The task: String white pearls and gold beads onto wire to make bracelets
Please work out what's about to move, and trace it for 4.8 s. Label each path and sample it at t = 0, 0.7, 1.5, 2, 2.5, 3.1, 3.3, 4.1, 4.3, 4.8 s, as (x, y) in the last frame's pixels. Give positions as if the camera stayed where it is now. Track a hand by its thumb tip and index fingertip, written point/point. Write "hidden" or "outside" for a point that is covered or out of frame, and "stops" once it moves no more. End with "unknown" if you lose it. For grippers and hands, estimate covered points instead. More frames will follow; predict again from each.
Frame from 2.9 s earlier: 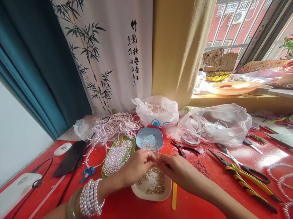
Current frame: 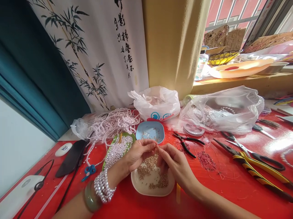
single white pearl: hidden hidden hidden hidden (139, 137) (154, 144) (155, 145) (156, 146) (156, 146) hidden
left hand: (157, 145)/(156, 144) (147, 137)/(148, 134) (121, 147)/(125, 148) (124, 148)/(124, 150) (137, 136)/(137, 137) (155, 146)/(153, 143) (155, 147)/(155, 145) (155, 147)/(156, 145) (156, 148)/(156, 145) (155, 147)/(154, 141)

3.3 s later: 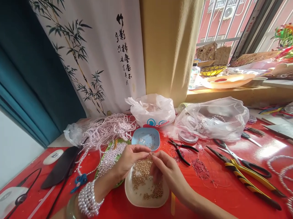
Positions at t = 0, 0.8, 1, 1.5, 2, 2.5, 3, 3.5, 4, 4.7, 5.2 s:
left hand: (151, 155)/(150, 152) (151, 155)/(151, 152) (151, 155)/(152, 152) (150, 154)/(150, 148) (156, 159)/(153, 158) (152, 157)/(152, 157) (153, 160)/(156, 161) (152, 157)/(154, 159) (152, 158)/(153, 159) (151, 159)/(152, 161) (151, 160)/(151, 161)
right hand: (153, 155)/(153, 162) (153, 155)/(154, 163) (153, 155)/(154, 163) (153, 155)/(153, 164) (154, 156)/(152, 159) (155, 152)/(153, 153) (154, 153)/(153, 157) (154, 155)/(153, 160) (156, 157)/(152, 158) (157, 162)/(151, 156) (157, 164)/(151, 157)

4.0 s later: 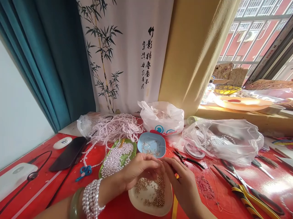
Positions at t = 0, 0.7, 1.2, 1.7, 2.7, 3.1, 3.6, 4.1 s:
left hand: (160, 165)/(160, 166) (159, 165)/(159, 168) (159, 166)/(158, 168) (156, 165)/(157, 167) (157, 166)/(159, 167) (155, 168)/(159, 168) (156, 168)/(159, 169) (157, 170)/(159, 172)
right hand: (164, 164)/(160, 164) (165, 170)/(158, 162) (165, 172)/(159, 164) (164, 172)/(160, 172) (164, 170)/(163, 176) (164, 169)/(163, 175) (165, 169)/(160, 166) (168, 170)/(164, 173)

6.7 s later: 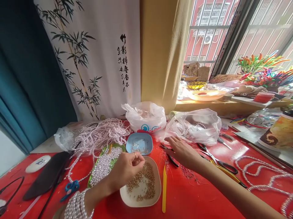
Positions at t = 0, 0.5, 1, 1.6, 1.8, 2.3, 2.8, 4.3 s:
small black pliers: (170, 157) (168, 153) (172, 144) (156, 170) (154, 173) (153, 174) (154, 175) (168, 149)
thin beading wire: (146, 161) (146, 160) (145, 158) (144, 156) (143, 155) (142, 156) (143, 156) (148, 162)
left hand: (143, 162)/(142, 167) (143, 162)/(143, 167) (142, 161)/(142, 166) (142, 156)/(140, 160) (142, 155)/(140, 158) (141, 156)/(139, 159) (142, 156)/(141, 159) (148, 161)/(145, 165)
right hand: (166, 148)/(166, 143) (168, 160)/(171, 151) (173, 146)/(172, 144) (161, 186)/(150, 176) (158, 190)/(152, 185) (156, 191)/(152, 188) (154, 187)/(151, 186) (167, 152)/(166, 146)

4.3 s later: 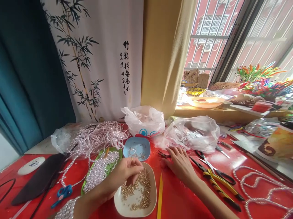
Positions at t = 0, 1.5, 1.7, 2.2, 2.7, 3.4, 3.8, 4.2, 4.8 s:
small black pliers: (165, 156) (167, 162) stops
yellow and black long-nose pliers: (212, 177) (212, 177) (212, 177) (208, 174) (216, 166) (166, 175) (161, 171) stops
thin beading wire: (145, 169) (158, 161) (152, 158) (142, 153) (140, 154) (143, 157) (146, 165) stops
left hand: (144, 168)/(142, 172) (157, 163)/(155, 163) (149, 155)/(151, 159) (143, 153)/(144, 153) (140, 156)/(142, 153) (144, 159)/(144, 159) (148, 165)/(147, 164) (146, 167)/(146, 166) (147, 167)/(145, 165)
right hand: (164, 159)/(164, 152) (182, 153)/(176, 151) (209, 152)/(203, 149) (207, 182)/(214, 182) (214, 174)/(221, 185) (160, 194)/(157, 189) (153, 190)/(153, 196) (152, 190)/(150, 196) (153, 188)/(152, 193)

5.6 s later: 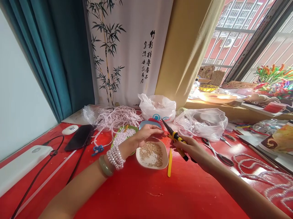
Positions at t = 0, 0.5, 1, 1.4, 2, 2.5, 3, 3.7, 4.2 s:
yellow and black long-nose pliers: (176, 137) (174, 140) (174, 141) (182, 139) (188, 139) (192, 140) stops
thin beading wire: (163, 131) (164, 132) (164, 133) (168, 133) (152, 147) (151, 130) (145, 123) (155, 122) (163, 127)
left hand: (164, 133)/(163, 133) (164, 134)/(164, 133) (168, 135)/(164, 134) (169, 133)/(165, 133) (158, 119)/(156, 119) (150, 101)/(149, 102) (130, 102)/(128, 103) (134, 110)/(133, 110) (148, 121)/(147, 121)
right hand: (172, 142)/(171, 145) (171, 145)/(169, 147) (170, 146)/(175, 152) (179, 141)/(181, 147) unknown

